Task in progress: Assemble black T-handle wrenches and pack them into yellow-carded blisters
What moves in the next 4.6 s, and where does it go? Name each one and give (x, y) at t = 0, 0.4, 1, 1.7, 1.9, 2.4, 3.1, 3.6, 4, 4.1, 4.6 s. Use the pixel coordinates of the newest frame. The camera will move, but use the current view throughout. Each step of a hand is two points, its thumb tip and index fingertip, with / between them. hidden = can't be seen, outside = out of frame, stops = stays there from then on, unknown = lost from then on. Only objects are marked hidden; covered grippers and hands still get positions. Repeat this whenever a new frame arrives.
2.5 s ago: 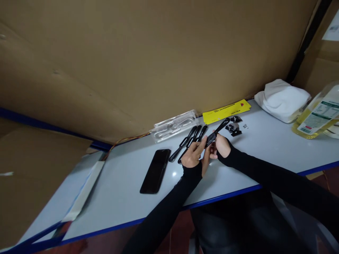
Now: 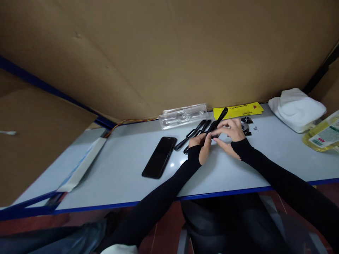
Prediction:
black two-handled tool body: (212, 130) (213, 129) (214, 126) (193, 135) (194, 135) (195, 134) (195, 133) (195, 130) (207, 134) (215, 137) (220, 139)
flat metal blade: hidden hidden hidden hidden hidden hidden hidden (251, 127) (231, 132) (224, 133) (221, 138)
left hand: (214, 132)/(212, 144) (213, 131)/(214, 141) (207, 130)/(209, 130) (196, 133)/(195, 135) (195, 133)/(194, 137) (199, 134)/(195, 138) (199, 137)/(195, 135) (194, 133)/(192, 134) (211, 130)/(206, 125) (219, 134)/(211, 126) (226, 139)/(215, 132)

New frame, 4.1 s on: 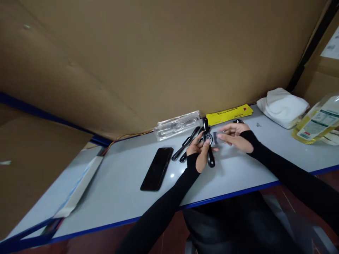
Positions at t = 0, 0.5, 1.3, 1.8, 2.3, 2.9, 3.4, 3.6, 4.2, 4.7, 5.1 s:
black two-handled tool body: (208, 141) (214, 143) (209, 145) (208, 146) (210, 148) (209, 147) (209, 145) (213, 145) (211, 147) (211, 146) (208, 147)
black clamp cap: hidden hidden hidden hidden hidden (240, 129) (224, 139) (214, 145) (213, 148) (213, 147) (210, 147)
flat metal blade: (216, 137) (214, 141) (211, 144) (209, 145) (212, 147) (211, 146) (212, 145) hidden hidden hidden hidden
left hand: (211, 138)/(205, 131) (218, 142)/(208, 137) (212, 139)/(209, 143) (211, 139)/(206, 144) (214, 141)/(209, 145) (212, 140)/(207, 145) (211, 139)/(210, 141) (213, 140)/(214, 141) (213, 140)/(212, 141) (213, 141)/(212, 142) (211, 141)/(208, 143)
right hand: (218, 134)/(222, 131) (212, 140)/(213, 142) (211, 147)/(208, 143) (233, 136)/(232, 126) (237, 132)/(237, 132) (238, 133)/(237, 129) unknown

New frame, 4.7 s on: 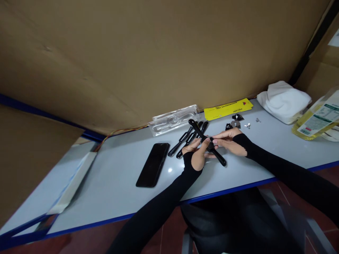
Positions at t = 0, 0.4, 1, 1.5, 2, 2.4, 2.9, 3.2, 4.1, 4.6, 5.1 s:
black two-handled tool body: (208, 143) (205, 143) (206, 144) (208, 145) (209, 145) (211, 147) (211, 147) (211, 147) (213, 149) stops
black clamp cap: (210, 144) (207, 144) (208, 144) (209, 146) (210, 148) (212, 150) stops
small silver thumb screw: (247, 126) (247, 126) (243, 120) (208, 141) (209, 142) (212, 145) (210, 145) (210, 143) (213, 145) (209, 146) (208, 144)
left hand: (210, 137)/(209, 138) (208, 137)/(205, 139) (208, 136)/(207, 139) (211, 137)/(211, 139) (212, 139)/(212, 140) (213, 141)/(214, 142) (213, 140)/(213, 141) (213, 141)/(213, 141) (215, 143)/(215, 143) stops
right hand: (211, 142)/(209, 139) (246, 122)/(246, 118) (239, 120)/(241, 121) (216, 143)/(207, 145) (212, 144)/(210, 143) (210, 151)/(210, 145) (209, 149)/(215, 150) (210, 148)/(220, 150) (213, 151)/(218, 148) (208, 150)/(215, 147) (208, 148)/(216, 145)

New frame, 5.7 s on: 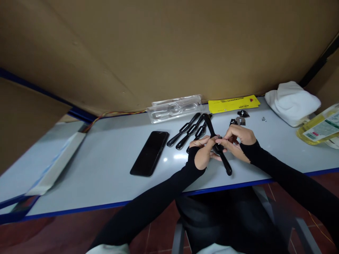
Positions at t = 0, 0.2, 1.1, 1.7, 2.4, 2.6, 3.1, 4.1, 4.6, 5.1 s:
black two-handled tool body: (217, 145) (216, 144) (216, 145) (215, 144) (212, 139) (211, 139) (211, 139) (214, 142) (216, 142) (219, 140)
black clamp cap: (218, 146) (216, 146) (217, 148) (215, 145) (213, 140) (213, 139) (213, 140) (215, 142) (216, 141) (220, 140)
small silver thumb screw: (218, 141) (218, 141) (218, 142) (218, 139) (215, 137) (214, 136) (214, 136) (216, 139) (217, 139) (221, 138)
left hand: (221, 135)/(219, 139) (220, 135)/(218, 138) (220, 137)/(220, 138) (217, 135)/(217, 137) (213, 131)/(214, 133) (212, 131)/(213, 132) (212, 131)/(213, 132) (214, 132)/(215, 135) (215, 130)/(217, 135) (222, 136)/(221, 136)
right hand: (215, 142)/(227, 145) (217, 143)/(226, 148) (218, 145)/(217, 145) (219, 147)/(225, 146) (218, 146)/(224, 144) (216, 149)/(225, 149) (214, 150)/(228, 150) (222, 147)/(222, 146) (220, 146)/(223, 145) (217, 140)/(229, 142)

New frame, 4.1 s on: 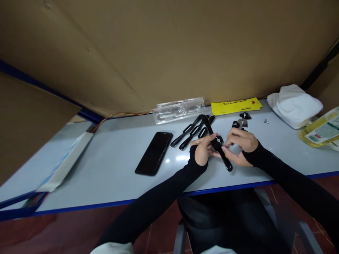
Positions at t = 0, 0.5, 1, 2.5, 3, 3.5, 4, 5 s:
black two-handled tool body: (217, 143) (219, 143) (222, 141) (221, 139) (221, 140) (221, 140) (219, 138) (235, 137)
left hand: (218, 134)/(218, 136) (218, 131)/(220, 136) (226, 137)/(224, 137) (223, 138)/(223, 139) (223, 136)/(223, 137) (224, 137)/(223, 139) (224, 138)/(223, 138) (200, 111)/(196, 109)
right hand: (225, 148)/(225, 147) (223, 147)/(226, 145) (220, 141)/(231, 143) (224, 143)/(230, 145) (229, 140)/(226, 134) (223, 142)/(232, 144) (224, 142)/(232, 147) (226, 124)/(229, 134)

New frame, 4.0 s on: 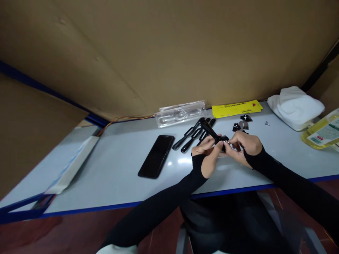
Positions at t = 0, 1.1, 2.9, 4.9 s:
black two-handled tool body: (220, 140) (236, 140) (227, 138) (227, 154)
black clamp cap: (224, 142) hidden hidden (230, 151)
clear plastic blister: (182, 112) (179, 111) (224, 135) (224, 161)
left hand: (225, 141)/(224, 141) (201, 115)/(197, 112) (231, 130)/(221, 132) (233, 157)/(232, 147)
right hand: (225, 145)/(233, 149) (227, 127)/(230, 137) (225, 140)/(224, 129) unknown

